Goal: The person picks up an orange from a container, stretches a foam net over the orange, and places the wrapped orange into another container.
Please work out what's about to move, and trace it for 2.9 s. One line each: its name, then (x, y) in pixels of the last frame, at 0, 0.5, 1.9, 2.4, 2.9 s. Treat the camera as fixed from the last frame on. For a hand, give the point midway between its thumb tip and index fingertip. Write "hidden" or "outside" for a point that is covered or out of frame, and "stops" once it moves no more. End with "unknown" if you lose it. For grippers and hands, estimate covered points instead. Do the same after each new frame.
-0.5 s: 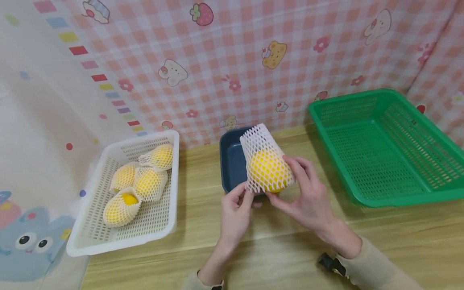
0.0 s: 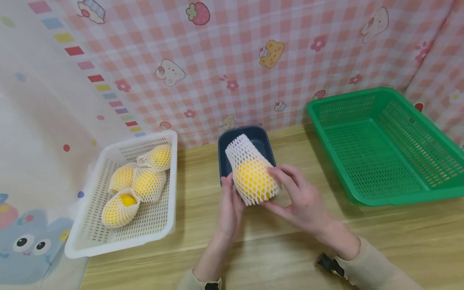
yellow-orange citrus fruit: (254, 179) (252, 179) (226, 176) (147, 170) (135, 183)
white foam net sleeve: (251, 171) (251, 176) (226, 175) (147, 167) (139, 181)
left hand: (232, 169) (236, 168) (222, 173) (151, 170) (137, 182)
right hand: (264, 183) (266, 189) (244, 186) (192, 194) (169, 197)

